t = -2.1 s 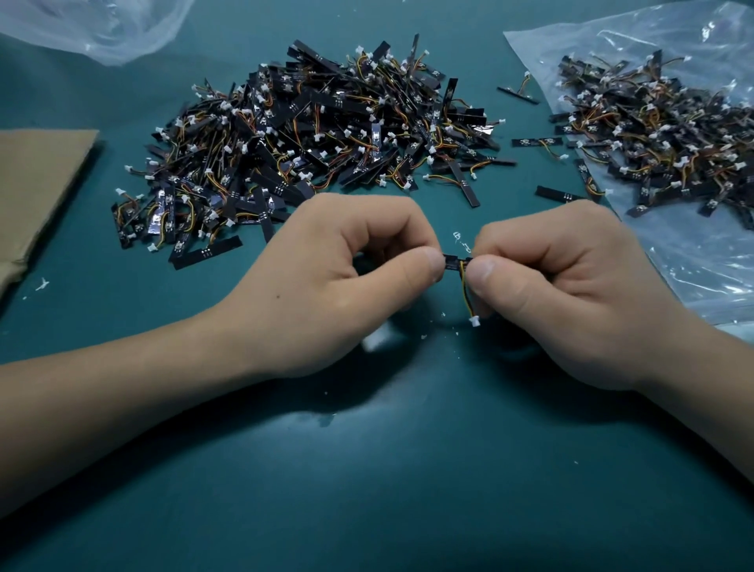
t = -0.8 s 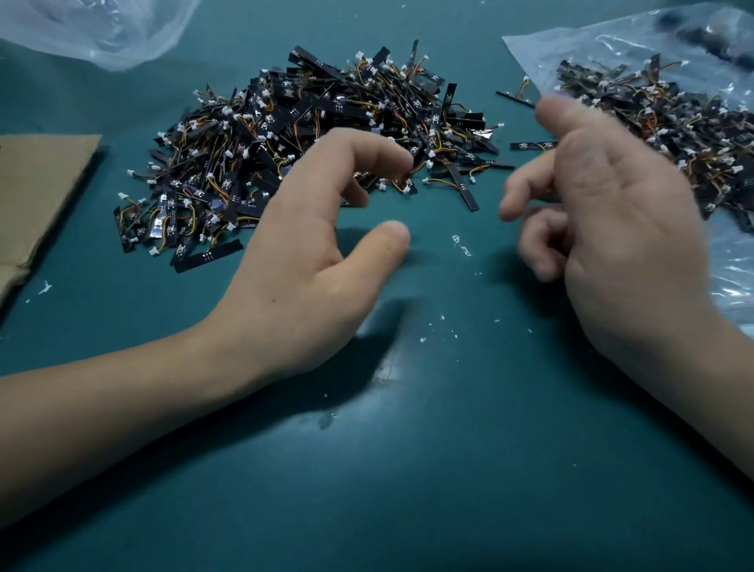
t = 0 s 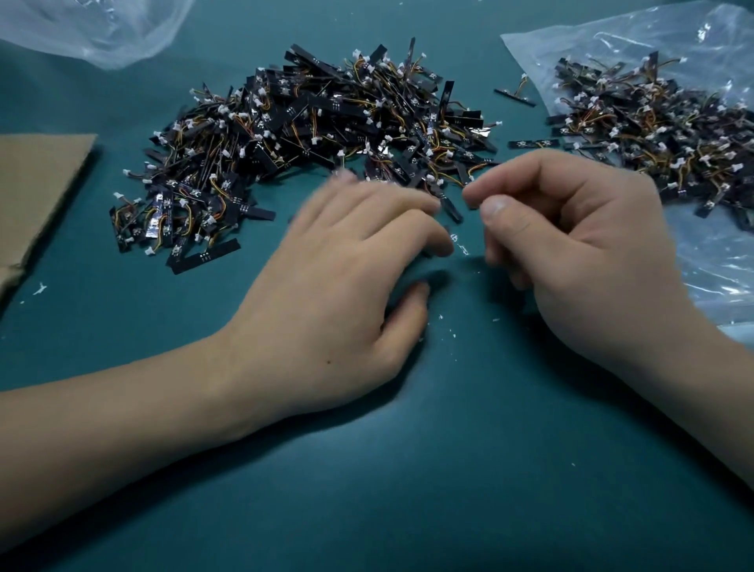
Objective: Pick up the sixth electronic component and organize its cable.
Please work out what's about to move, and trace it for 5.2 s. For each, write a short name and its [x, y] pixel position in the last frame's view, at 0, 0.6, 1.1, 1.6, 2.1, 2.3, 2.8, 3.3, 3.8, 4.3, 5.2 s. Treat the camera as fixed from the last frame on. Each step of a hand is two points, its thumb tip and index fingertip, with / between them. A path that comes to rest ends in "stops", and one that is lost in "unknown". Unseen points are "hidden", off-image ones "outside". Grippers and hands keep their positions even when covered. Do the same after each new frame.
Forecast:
black circuit strip with orange cable: hidden [428, 235] [449, 288] [473, 345] [433, 276] [431, 272] [433, 239] [439, 221] [443, 250] [438, 238] [435, 254]
left hand: [420, 289]/[437, 249] [411, 236]/[422, 226] [448, 316]/[460, 316] [447, 317]/[457, 319] [414, 272]/[418, 264] [428, 266]/[430, 257] [407, 220]/[408, 256] [433, 246]/[422, 270] [423, 226]/[416, 258] [415, 224]/[420, 249] [414, 256]/[397, 295]
right hand: [486, 202]/[470, 206] [436, 263]/[432, 259] [500, 187]/[487, 241] [514, 174]/[487, 237] [505, 177]/[480, 242] [460, 235]/[469, 275] [452, 230]/[459, 275] [464, 215]/[465, 266] [463, 234]/[485, 294] [463, 232]/[463, 279] [454, 237]/[473, 287]

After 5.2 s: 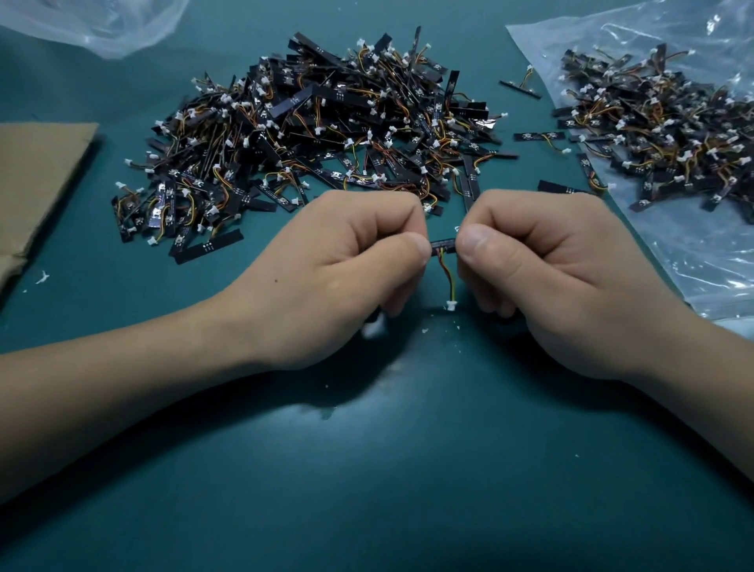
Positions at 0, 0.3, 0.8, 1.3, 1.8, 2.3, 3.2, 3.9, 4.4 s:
black circuit strip with orange cable: [442, 246] [445, 247] [444, 253] [447, 252] [436, 230] [440, 238] [447, 224] [449, 238] [449, 233]
left hand: [420, 248]/[404, 287] [420, 244]/[411, 281] [422, 249]/[411, 287] [426, 246]/[414, 287] [411, 220]/[390, 273] [413, 230]/[418, 279] [424, 221]/[416, 234] [426, 229]/[417, 244] [425, 222]/[417, 237]
right hand: [461, 229]/[480, 279] [461, 228]/[481, 277] [458, 237]/[476, 282] [460, 247]/[477, 293] [448, 237]/[460, 220] [451, 237]/[456, 238] [464, 223]/[469, 238] [463, 233]/[475, 252] [464, 231]/[472, 246]

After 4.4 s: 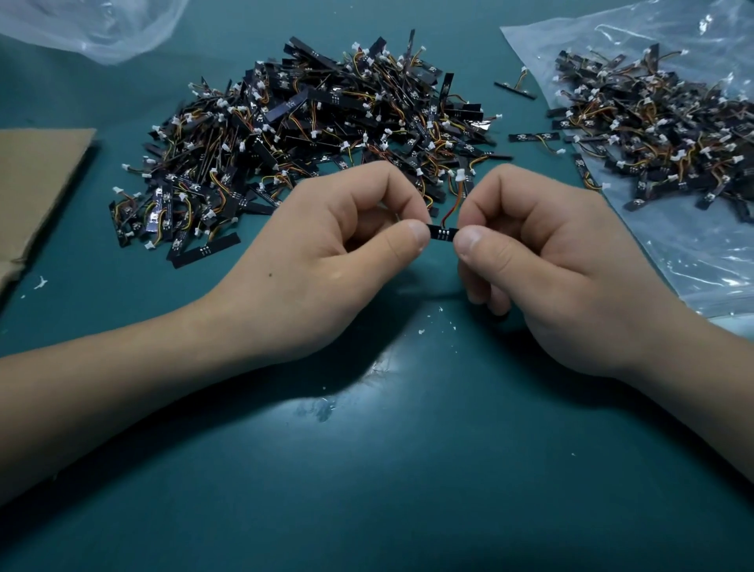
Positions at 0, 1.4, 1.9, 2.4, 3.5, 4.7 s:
black circuit strip with red and orange cable: hidden hidden hidden [418, 210] [441, 228] [472, 184]
left hand: [419, 223]/[412, 238] [395, 195]/[383, 216] [414, 258]/[426, 221] [404, 214]/[425, 198] [414, 216]/[419, 228] [445, 177]/[426, 224]
right hand: [458, 232]/[466, 246] [557, 141]/[526, 119] [446, 251]/[434, 259] [457, 221]/[457, 182] [452, 234]/[454, 283] [477, 180]/[477, 244]

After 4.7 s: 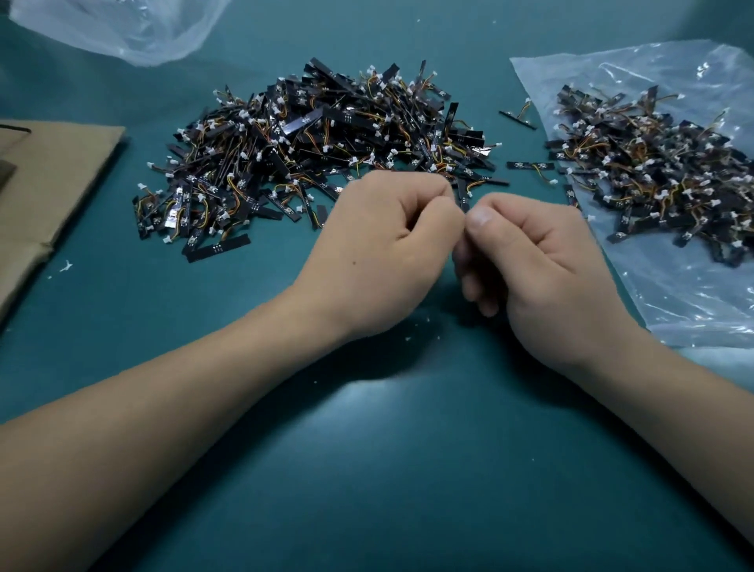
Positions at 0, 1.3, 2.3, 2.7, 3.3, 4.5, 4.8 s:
black circuit strip with red and orange cable: [463, 210] [434, 266] [433, 267] [434, 265] [434, 259] [427, 272] [434, 277]
left hand: [440, 202]/[419, 243] [413, 249]/[392, 289] [414, 251]/[398, 288] [414, 250]/[399, 289] [410, 247]/[391, 285] [401, 262]/[390, 296] [400, 224]/[408, 269]
right hand: [469, 206]/[464, 264] [446, 263]/[437, 300] [439, 264]/[438, 302] [446, 262]/[439, 297] [445, 257]/[444, 300] [442, 276]/[476, 327] [447, 284]/[498, 333]

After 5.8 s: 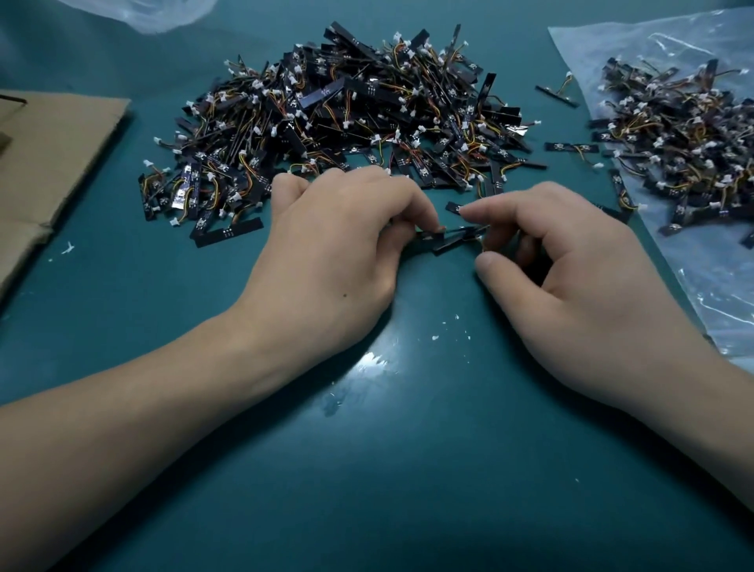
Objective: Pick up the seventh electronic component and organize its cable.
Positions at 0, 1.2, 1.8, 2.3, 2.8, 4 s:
black circuit strip with orange cable: [431, 236] [475, 215] [457, 274] [471, 238] [465, 250] [474, 253]
left hand: [407, 220]/[431, 221] [440, 209]/[429, 245] [444, 230]/[425, 263] [456, 228]/[440, 252] [435, 239]/[428, 268] [449, 242]/[446, 269]
right hand: [477, 258]/[462, 218] [496, 229]/[501, 218] [468, 283]/[464, 274] [491, 247]/[480, 264] [486, 250]/[459, 279] [494, 253]/[465, 282]

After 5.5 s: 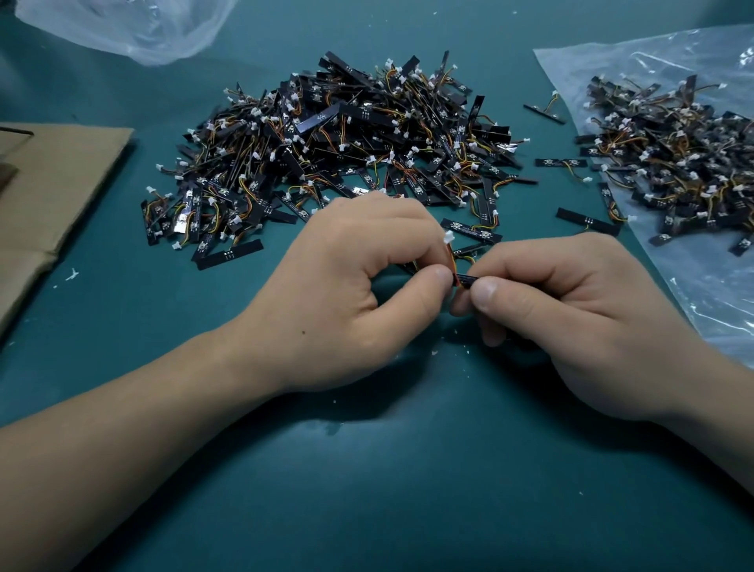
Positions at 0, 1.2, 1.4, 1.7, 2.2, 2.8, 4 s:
black circuit strip with yellow cable: hidden [440, 262] [462, 251] [454, 278] [469, 258] [469, 278] [467, 285]
left hand: [430, 264]/[430, 292] [423, 249]/[427, 249] [438, 239]/[450, 236] [431, 242]/[444, 241] [415, 205]/[415, 259] [435, 262]/[425, 299] [440, 267]/[414, 308]
right hand: [481, 280]/[459, 316] [477, 270]/[460, 234] [474, 259]/[464, 261] [478, 265]/[499, 307] [504, 251]/[506, 301] [490, 266]/[493, 319] [485, 273]/[472, 319]

